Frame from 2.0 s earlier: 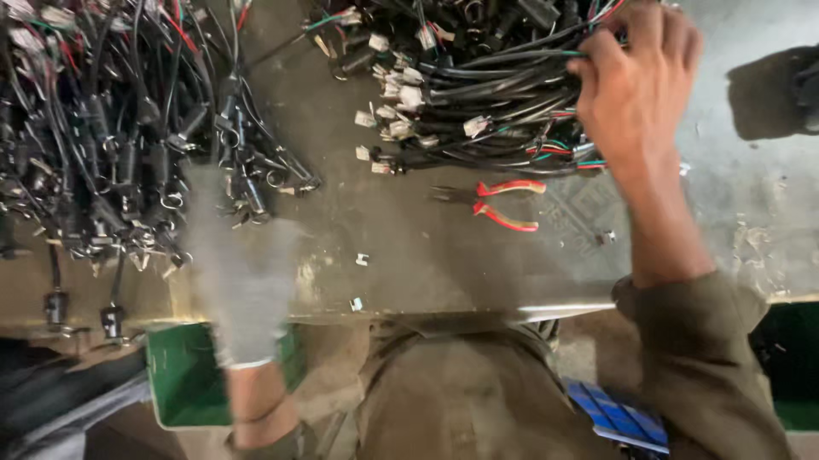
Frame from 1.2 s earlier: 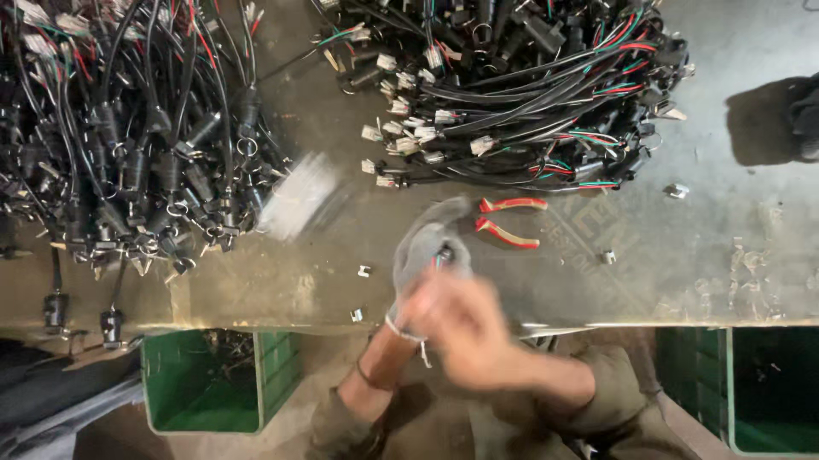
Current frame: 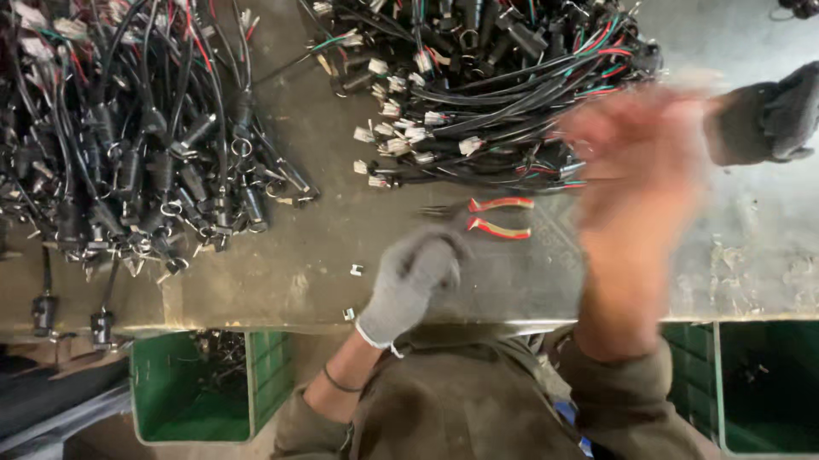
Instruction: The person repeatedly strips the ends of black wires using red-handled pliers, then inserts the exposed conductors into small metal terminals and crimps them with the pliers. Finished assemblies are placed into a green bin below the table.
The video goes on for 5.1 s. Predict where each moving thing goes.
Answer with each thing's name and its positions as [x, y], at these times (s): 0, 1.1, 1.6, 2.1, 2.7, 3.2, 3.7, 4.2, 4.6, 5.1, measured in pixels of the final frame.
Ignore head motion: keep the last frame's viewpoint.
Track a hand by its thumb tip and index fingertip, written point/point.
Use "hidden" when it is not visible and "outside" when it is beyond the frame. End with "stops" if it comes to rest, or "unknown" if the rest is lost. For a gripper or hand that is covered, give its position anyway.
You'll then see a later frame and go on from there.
red-handled pliers: [481, 216] [481, 216] [481, 216] [481, 216] [471, 233] [460, 266] [457, 269] [463, 273] [447, 271] [442, 271]
black key-switch cable with white connector: [525, 204] [340, 230] [356, 205] [399, 196] [433, 170] [470, 186] [437, 169] [487, 167] [467, 169] [444, 184]
left hand: [449, 250]/[467, 246] [434, 270]/[431, 242] [447, 290]/[458, 256] [433, 278]/[441, 270] [411, 260]/[422, 246] [405, 276]/[422, 248] [434, 293]/[406, 235] [419, 272]/[411, 232] [422, 296]/[409, 236] [424, 285]/[407, 227]
right hand: [660, 118]/[611, 141] [449, 273]/[445, 246] [454, 268]/[446, 272] [443, 285]/[428, 272] [456, 254]/[477, 229] [453, 271]/[451, 250] [450, 280]/[454, 254] [449, 277]/[465, 264] [437, 272]/[448, 258] [438, 280]/[445, 263]

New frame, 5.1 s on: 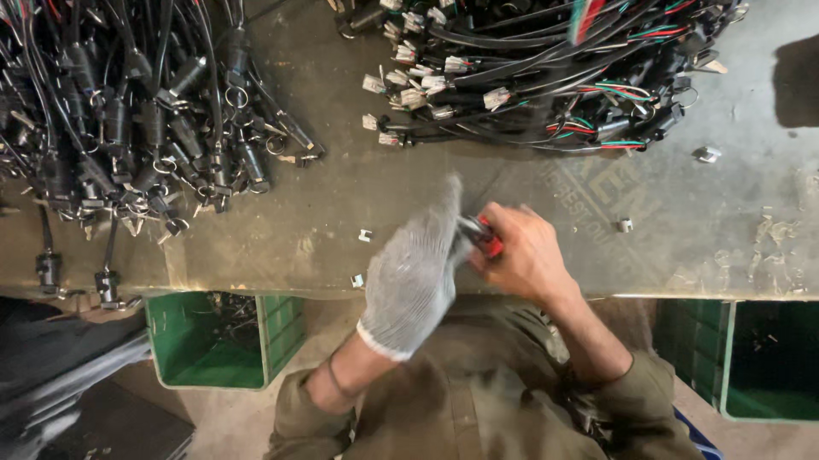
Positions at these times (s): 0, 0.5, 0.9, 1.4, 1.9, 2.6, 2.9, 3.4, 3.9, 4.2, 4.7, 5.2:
red-handled pliers: [484, 235] [518, 164] stops
black key-switch cable with white connector: [527, 134] [165, 53] [150, 81] stops
black key-switch cable with white connector: hidden hidden outside [634, 32] [608, 100] [444, 179] [427, 157] [422, 163] [438, 159] [474, 159] [545, 180] [514, 173]
left hand: [471, 252]/[458, 187] [243, 186]/[167, 135] [455, 229]/[442, 167] [518, 195]/[519, 126] [485, 236]/[509, 223] [444, 187]/[475, 180] [384, 125]/[421, 161] [385, 127]/[421, 155] [436, 152]/[462, 173] [492, 171]/[504, 178] [549, 202]/[544, 185] [521, 182]/[510, 172]
right hand: [475, 244]/[483, 226] [581, 99]/[585, 52] outside [646, 39]/[615, 71] [629, 116]/[583, 139] [480, 226]/[490, 203] [485, 220]/[475, 213] [479, 230]/[469, 240] [507, 215]/[477, 218] [509, 217]/[486, 177] [626, 95]/[615, 100] [623, 110]/[663, 109]

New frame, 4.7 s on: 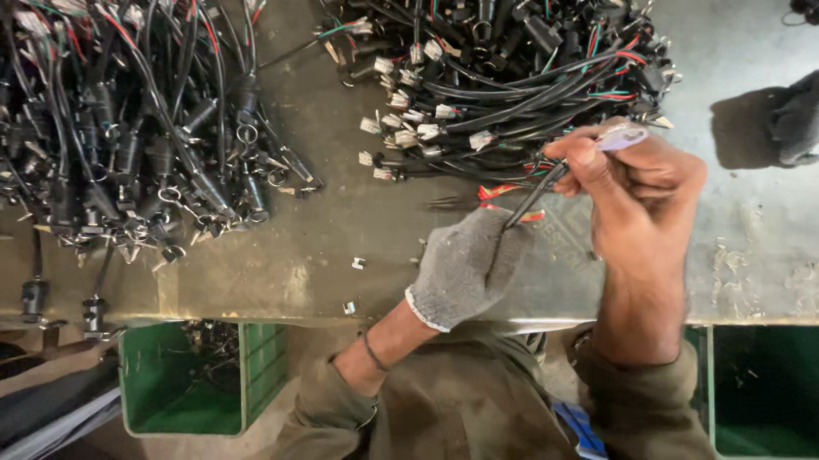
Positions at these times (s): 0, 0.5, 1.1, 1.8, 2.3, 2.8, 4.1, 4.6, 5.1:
black key-switch cable with white connector: [514, 217] [489, 211] [490, 226] [399, 159] [382, 216] [381, 268] [386, 259] [368, 276] [460, 145]
left hand: [520, 237]/[515, 222] [496, 220]/[485, 211] [495, 239]/[485, 229] [410, 195]/[433, 177] [430, 236]/[437, 217] [455, 267]/[453, 242] [470, 266]/[458, 220] [465, 281]/[477, 253] [467, 251]/[469, 220]
right hand: [576, 148]/[568, 152] [575, 159]/[607, 160] [561, 178]/[568, 168] [448, 230]/[472, 180] [489, 246]/[468, 226] [487, 234]/[477, 236] [481, 259]/[469, 248] [466, 272]/[467, 286] [484, 243]/[488, 229]

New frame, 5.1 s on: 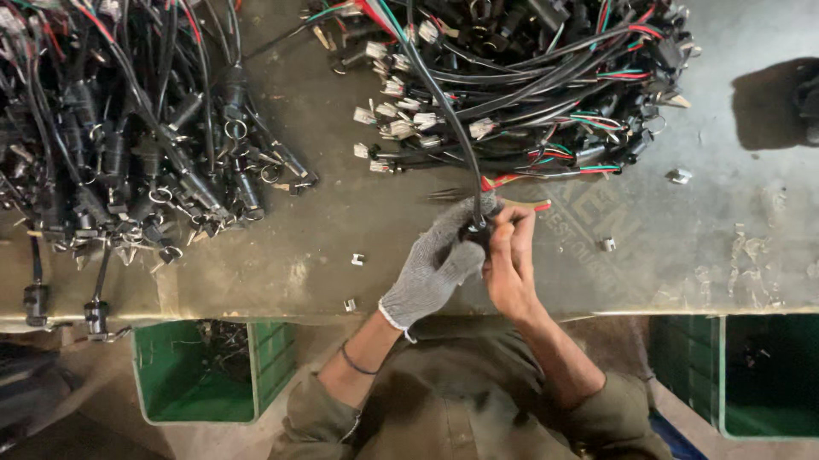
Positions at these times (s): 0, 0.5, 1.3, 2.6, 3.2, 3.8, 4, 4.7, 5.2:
red-handled pliers: [496, 192] [484, 200] [488, 242] [493, 261] [478, 243] [489, 210] stops
black key-switch cable with white connector: [458, 132] [511, 137] [536, 149] [556, 191] [539, 171] [119, 133] hidden hidden hidden
black key-switch cable with white connector: hidden hidden hidden hidden hidden [527, 79] [593, 36] [617, 134] [444, 242]
left hand: [467, 244]/[469, 210] [439, 239]/[451, 224] [447, 251]/[456, 211] [475, 286]/[458, 219] [454, 258]/[426, 199] [375, 230]/[332, 191] [434, 245]/[410, 201] [488, 213]/[494, 174] [451, 246]/[454, 214]
right hand: [486, 233]/[490, 218] [483, 217]/[497, 184] [477, 242]/[488, 227] [480, 269]/[490, 252] [464, 250]/[484, 229] [533, 87]/[529, 70] [642, 22]/[617, 25] [688, 110]/[625, 138] [468, 273]/[475, 274]

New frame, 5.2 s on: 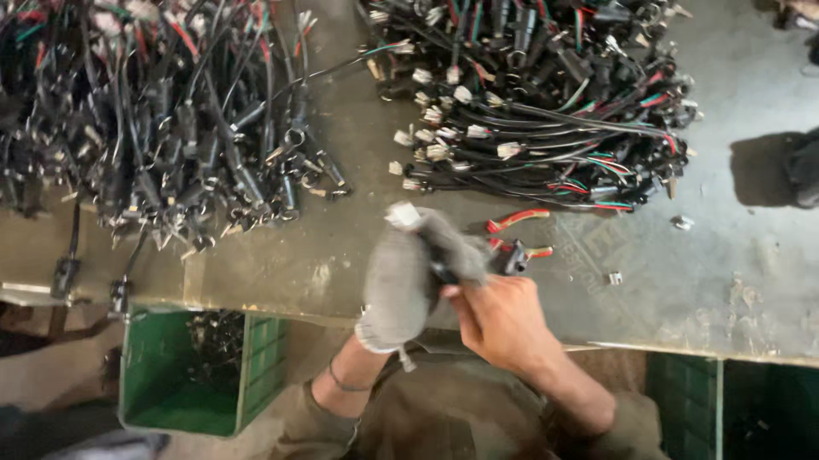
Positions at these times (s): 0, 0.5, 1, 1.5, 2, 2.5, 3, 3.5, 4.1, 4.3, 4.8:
red-handled pliers: [503, 235] [503, 235] [503, 235] [503, 235] [503, 235] [503, 235] [503, 235] [503, 235] [493, 260] [489, 261] [484, 268]
black key-switch cable with white connector: [454, 262] [572, 301] [458, 174] [389, 256] [384, 234] [412, 230] [395, 218] [407, 139] [513, 155] [528, 166] [508, 162]
left hand: [464, 261]/[468, 235] [543, 323]/[555, 321] [461, 239]/[460, 219] [453, 263]/[448, 233] [475, 280]/[471, 254] [476, 281]/[482, 253] [470, 290]/[477, 282] [440, 241]/[449, 217] [450, 259]/[469, 242] [450, 265]/[460, 234] [462, 298]/[445, 226]
right hand: [472, 296]/[479, 298] [690, 257]/[629, 284] [556, 181]/[541, 138] [506, 266]/[485, 248] [489, 282]/[482, 258] [484, 274]/[475, 277] [479, 292]/[456, 288] [471, 271]/[491, 227] [485, 267]/[488, 242] [486, 269]/[488, 233] [472, 281]/[484, 258]

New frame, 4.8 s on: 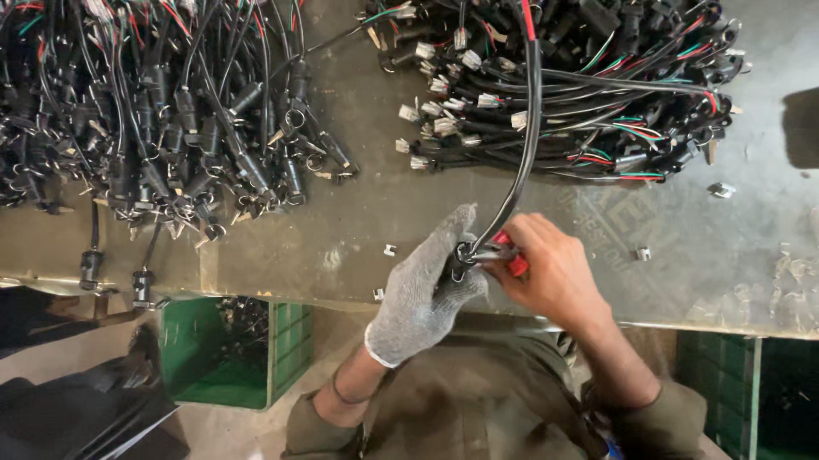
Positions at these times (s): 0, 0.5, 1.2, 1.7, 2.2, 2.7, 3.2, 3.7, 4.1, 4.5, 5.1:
red-handled pliers: [507, 254] [516, 265] [520, 265] [514, 220] [516, 199] stops
black key-switch cable with white connector: [532, 134] [589, 146] [583, 190] [322, 118] hidden hidden hidden hidden hidden hidden hidden
black key-switch cable with white connector: [621, 83] [621, 83] [621, 83] [621, 83] [800, 69] [544, 251] [466, 229] [605, 280] [592, 262] [426, 169] [398, 248]
left hand: [483, 284]/[463, 209] [467, 276]/[470, 226] [496, 306]/[499, 241] [383, 213]/[359, 152] [524, 243]/[522, 182] [505, 223]/[515, 219] [461, 230]/[471, 219] [566, 308]/[574, 302] [522, 270]/[522, 247] [475, 210]/[481, 189] [469, 261]/[462, 237]
right hand: [494, 263]/[506, 239] [497, 267]/[519, 257] [491, 267]/[499, 242] [497, 229]/[521, 185] [800, 4]/outside [556, 262]/[522, 267] [480, 266]/[483, 265] [735, 208]/[656, 287] outside/[725, 254] [497, 238]/[498, 213] [519, 246]/[509, 223]

